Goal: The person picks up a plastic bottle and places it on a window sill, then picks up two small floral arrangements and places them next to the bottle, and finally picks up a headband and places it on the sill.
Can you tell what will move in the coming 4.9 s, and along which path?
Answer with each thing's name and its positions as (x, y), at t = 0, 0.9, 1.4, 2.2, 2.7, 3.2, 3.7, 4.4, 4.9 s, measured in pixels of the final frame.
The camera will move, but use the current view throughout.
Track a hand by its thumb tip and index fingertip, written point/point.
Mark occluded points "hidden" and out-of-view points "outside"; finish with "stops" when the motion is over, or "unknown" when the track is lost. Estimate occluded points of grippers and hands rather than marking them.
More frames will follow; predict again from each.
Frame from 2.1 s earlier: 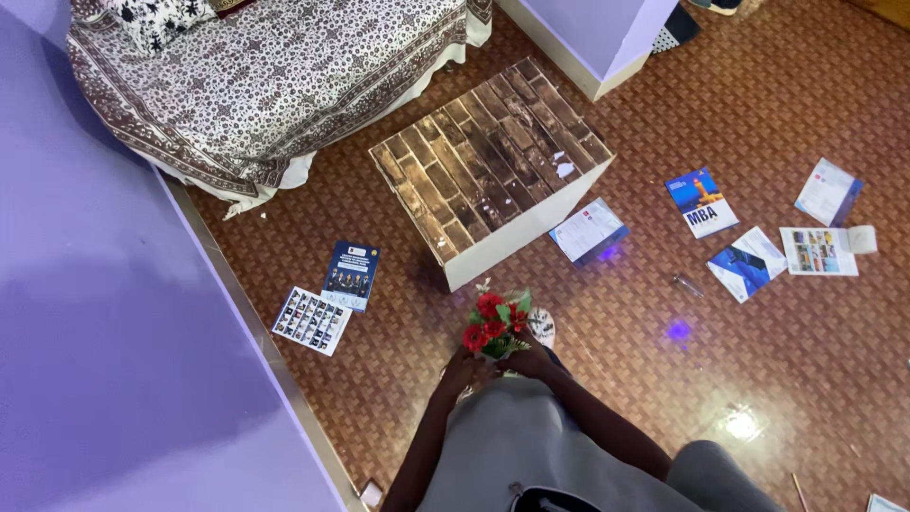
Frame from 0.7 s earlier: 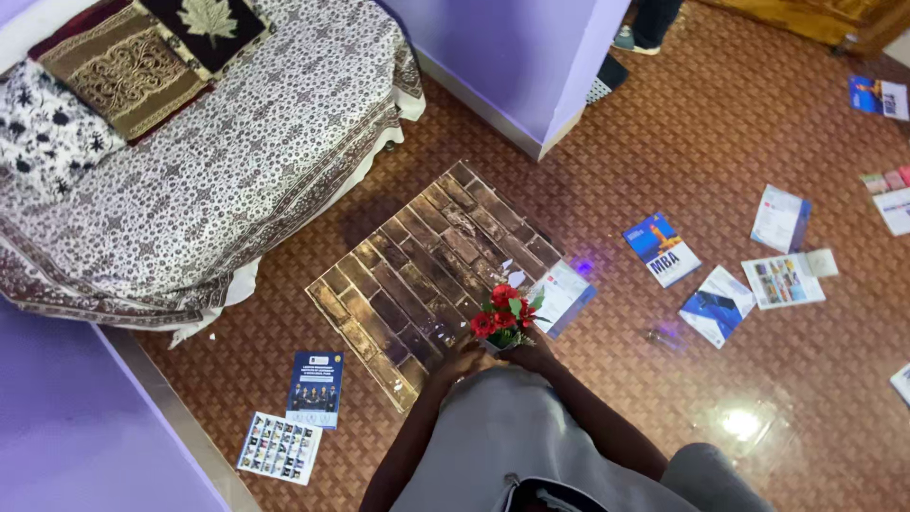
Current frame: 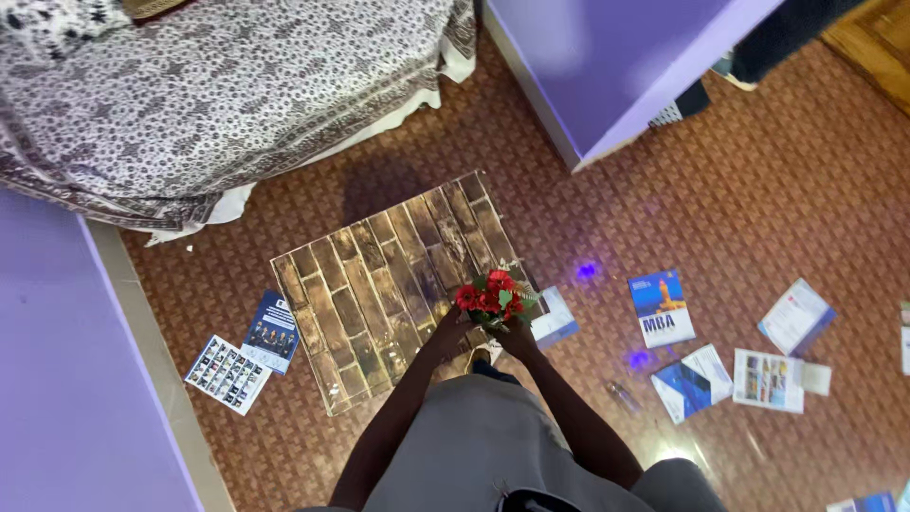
red flowers in white pot: (492, 302) (479, 185) (483, 197) (478, 185) stops
left hand: (479, 321)/(472, 294) (478, 225)/(460, 194) (488, 227)/(471, 199) (489, 210)/(466, 182) (461, 314)/(457, 311) (432, 329)/(427, 334) (416, 379)/(417, 371) (414, 427)/(411, 425) outside/(513, 511)
right hand: (482, 324)/(483, 304) (484, 213)/(483, 187) (476, 228)/(484, 206) (474, 216)/(475, 201) (519, 276)/(519, 263) (512, 338)/(525, 326) (445, 405)/(454, 393) (460, 503)/(469, 491) outside

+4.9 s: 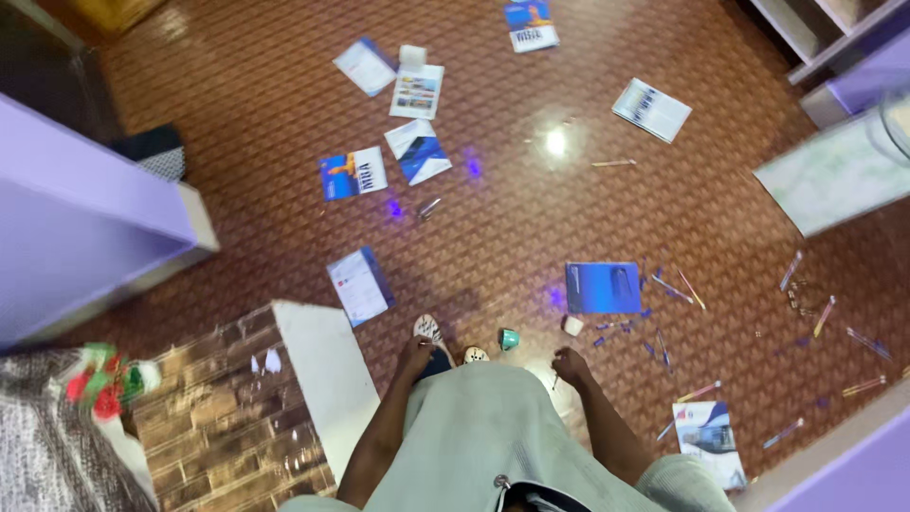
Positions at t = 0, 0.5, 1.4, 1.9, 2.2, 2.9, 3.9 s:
left hand: (435, 342)/(435, 340) (434, 284)/(434, 287) (513, 184)/(510, 187) (566, 146)/(567, 148) (574, 135)/(572, 141) (660, 118)/(663, 124) (825, 169)/(820, 172)
right hand: (549, 358)/(552, 348) (550, 338)/(557, 334) (615, 188)/(617, 190) (635, 216)/(631, 221) (666, 226)/(662, 229) (712, 193)/(710, 199) (775, 210)/(771, 214)

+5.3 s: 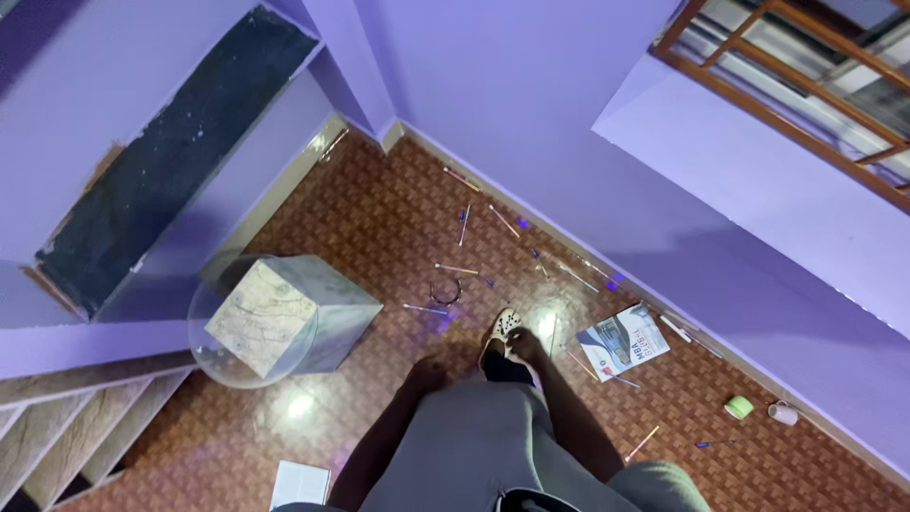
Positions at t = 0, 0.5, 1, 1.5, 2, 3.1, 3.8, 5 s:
black decorated headband: (446, 289) (446, 289) (446, 289) (446, 289) (448, 292) (448, 296) (432, 248) (597, 311)
left hand: (448, 359)/(445, 359) (445, 352)/(445, 347) (403, 301)/(407, 302) (416, 343)/(417, 343) (424, 323)/(429, 324) (426, 340)/(425, 337) (403, 298)/(406, 301) (583, 308)/(578, 312)
right hand: (501, 339)/(498, 333) (501, 303)/(501, 303) (437, 320)/(439, 318) (436, 297)/(437, 293) (445, 312)/(451, 301) (452, 303)/(457, 299) (435, 269)/(435, 262) (597, 329)/(599, 329)

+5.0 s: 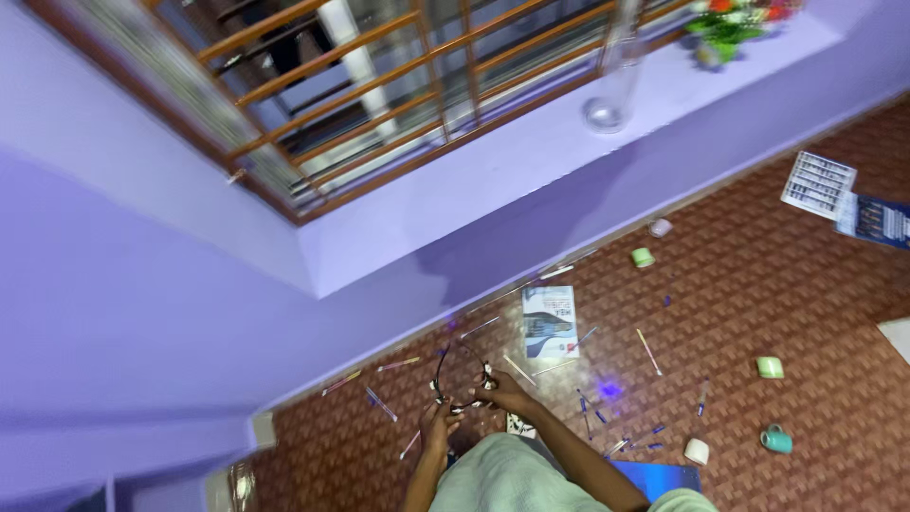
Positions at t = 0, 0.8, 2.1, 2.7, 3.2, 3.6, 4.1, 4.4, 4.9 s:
black decorated headband: (462, 378) (538, 281) (540, 152) (541, 150) (541, 150) (541, 150) (541, 150) (537, 150) (526, 157)
tall clear vase-like bottle: (614, 74) (614, 74) (614, 74) (614, 74) (647, 73) (679, 48) stops
left hand: (449, 393)/(454, 396) (522, 280)/(523, 272) (532, 166)/(520, 168) (602, 133)/(584, 117) (632, 122)/(614, 105) (662, 108)/(643, 82) (647, 120)/(630, 97) (566, 151)/(553, 139) (521, 175)/(495, 174)
right hand: (471, 391)/(477, 385) (547, 297)/(545, 300) (585, 159)/(584, 152) (625, 140)/(634, 108) (642, 118)/(649, 94) (670, 91)/(676, 74) (679, 92)/(692, 69) (679, 123)/(677, 118) (590, 158)/(580, 145)

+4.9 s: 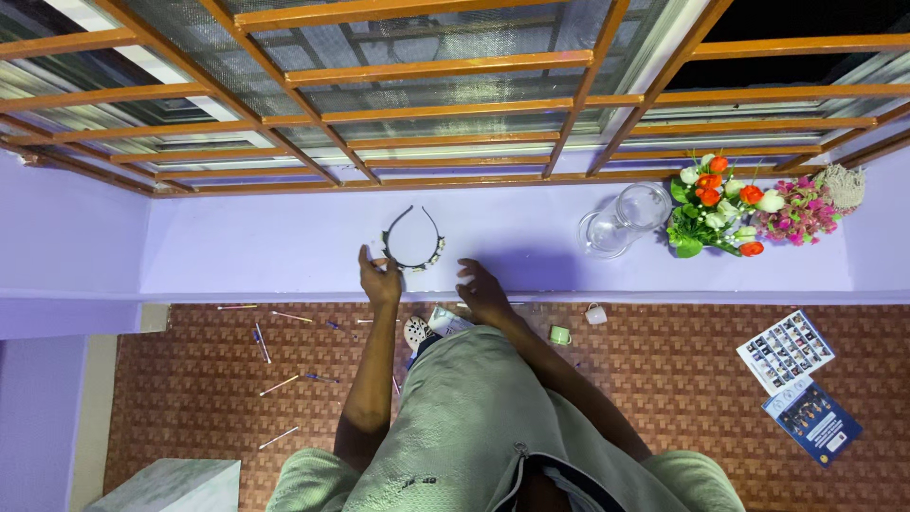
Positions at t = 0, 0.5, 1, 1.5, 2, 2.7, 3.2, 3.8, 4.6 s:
black decorated headband: (412, 239) (490, 244) (521, 238) (519, 232) stops
left hand: (392, 261)/(365, 246) (468, 273)/(454, 246) (497, 265)/(485, 236) (498, 264)/(484, 235) (495, 269)/(486, 235) (463, 274)/(471, 243) (453, 279)/(463, 272) (458, 281)/(464, 278) (388, 390)/(384, 387)
right hand: (459, 288)/(461, 265) (511, 269)/(520, 244) (535, 266)/(554, 239) (533, 264)/(552, 236) (534, 269)/(555, 239) (518, 279)/(548, 267) (416, 360)/(436, 348) (411, 411)/(430, 403) outside

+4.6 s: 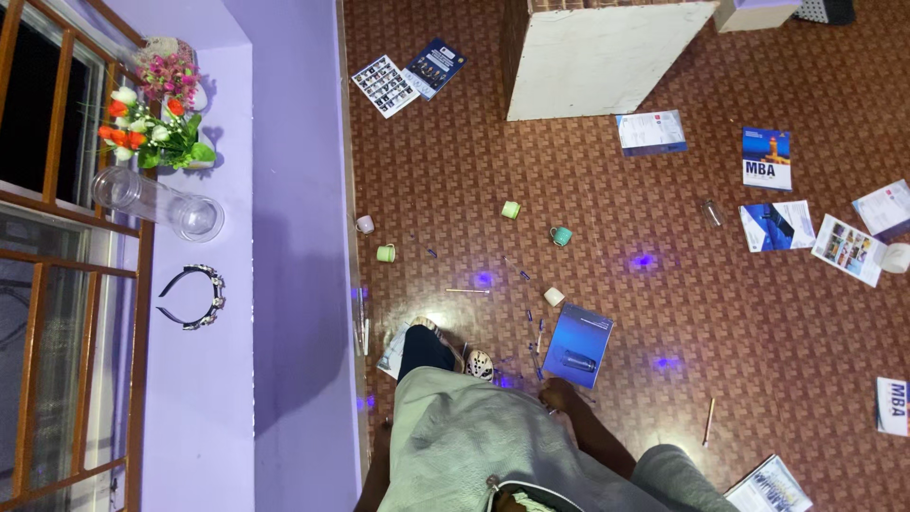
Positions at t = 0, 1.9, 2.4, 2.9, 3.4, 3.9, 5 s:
left hand: (401, 412)/(401, 417) (362, 123)/(365, 127) (342, 59)/(342, 66) (350, 47)/(349, 53) outside outside (381, 75)/(382, 78)
right hand: (534, 398)/(541, 402) (437, 100)/(438, 99) (441, 32)/(444, 35) (436, 25)/(440, 27) outside outside/(396, 3) (404, 80)/(410, 76)

